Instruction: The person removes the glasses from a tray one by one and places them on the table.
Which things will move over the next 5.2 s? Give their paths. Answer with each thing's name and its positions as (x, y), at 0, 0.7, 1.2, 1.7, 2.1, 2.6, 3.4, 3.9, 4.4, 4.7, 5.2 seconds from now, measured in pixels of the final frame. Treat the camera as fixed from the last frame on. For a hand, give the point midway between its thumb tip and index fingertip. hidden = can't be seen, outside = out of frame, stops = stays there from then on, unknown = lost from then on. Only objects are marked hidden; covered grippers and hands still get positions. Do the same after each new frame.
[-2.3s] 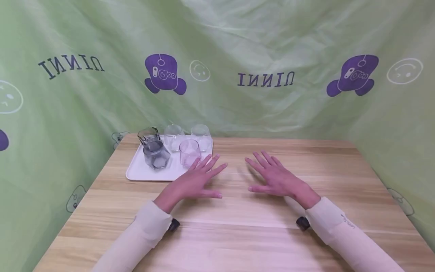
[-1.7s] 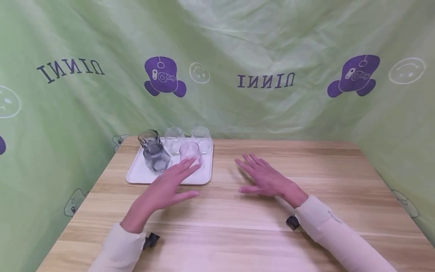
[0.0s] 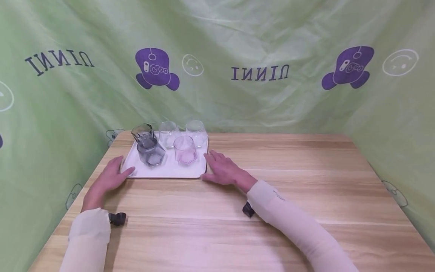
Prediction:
white tray: (167, 156) (167, 156) (167, 157) (173, 156) (181, 156) (191, 157) (208, 158) stops
pink glass: (185, 150) (185, 150) (185, 151) (191, 150) (200, 151) (211, 151) (229, 153) stops
clear glass: (196, 134) (196, 134) (196, 134) (201, 133) (209, 134) (220, 135) (236, 135) stops
smoky gray faceted glass: (151, 152) (150, 152) (151, 152) (156, 152) (165, 152) (176, 154) (194, 154) stops
dark twisted glass: (143, 135) (144, 135) (144, 135) (148, 135) (156, 136) (166, 136) (183, 137) stops
clear glass: (169, 134) (169, 134) (169, 135) (173, 134) (182, 135) (192, 136) (210, 137) stops
left hand: (125, 161) (128, 164) (129, 165) (134, 166) (143, 167) (153, 166) (172, 165) (175, 166) (177, 164) (179, 164) (180, 165)
right hand: (202, 166) (202, 166) (203, 166) (208, 166) (217, 166) (227, 168) (245, 170) (249, 170) (250, 164) (246, 160) (239, 157)

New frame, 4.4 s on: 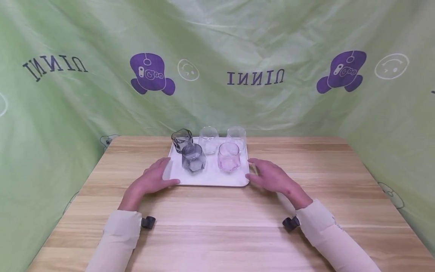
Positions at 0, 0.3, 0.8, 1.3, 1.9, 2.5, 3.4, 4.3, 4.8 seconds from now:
pink glass: (229, 157) (229, 157) (229, 157) (229, 157) (228, 157) (229, 158) (236, 159) (274, 155) (301, 149)
right hand: (248, 168) (244, 164) (236, 161) (232, 157) (230, 155) (230, 158) (237, 158) (277, 154) (305, 146)

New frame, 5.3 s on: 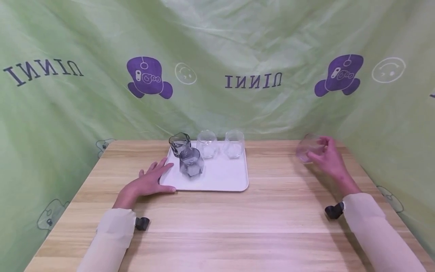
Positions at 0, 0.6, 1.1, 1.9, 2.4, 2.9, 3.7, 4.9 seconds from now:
right hand: (315, 145) (321, 143) (321, 143) (325, 141) (316, 135) (282, 138) (248, 143) (235, 141)

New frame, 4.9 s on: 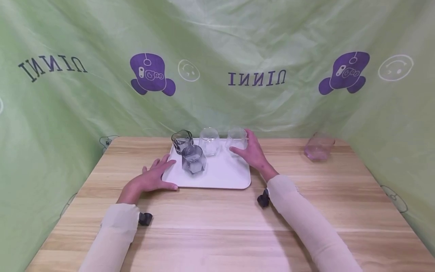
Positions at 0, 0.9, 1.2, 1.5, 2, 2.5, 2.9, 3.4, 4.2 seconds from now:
clear glass: (237, 142) (236, 142) (238, 142) (239, 140) (254, 140) (272, 145) (284, 148) (291, 148) (292, 148)
right hand: (237, 139) (237, 138) (239, 138) (240, 136) (253, 137) (272, 141) (287, 143) (294, 144) (295, 145)

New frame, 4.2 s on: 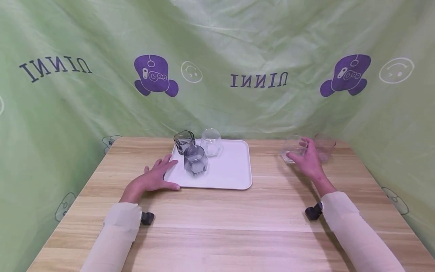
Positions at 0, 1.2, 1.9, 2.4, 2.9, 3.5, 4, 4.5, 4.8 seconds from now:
right hand: (297, 146) (298, 144) (290, 135) (262, 138) (232, 150) (209, 160) (201, 158) (194, 158) (192, 157)

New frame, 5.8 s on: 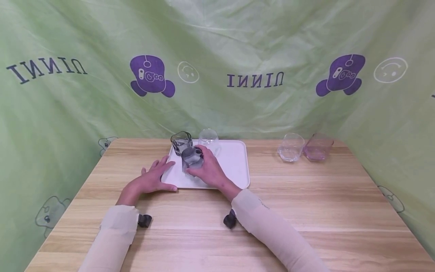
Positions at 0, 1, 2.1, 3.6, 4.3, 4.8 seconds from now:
smoky gray faceted glass: (193, 161) (217, 154) (258, 144) (263, 145) stops
right hand: (190, 159) (215, 153) (258, 141) (264, 142) stops

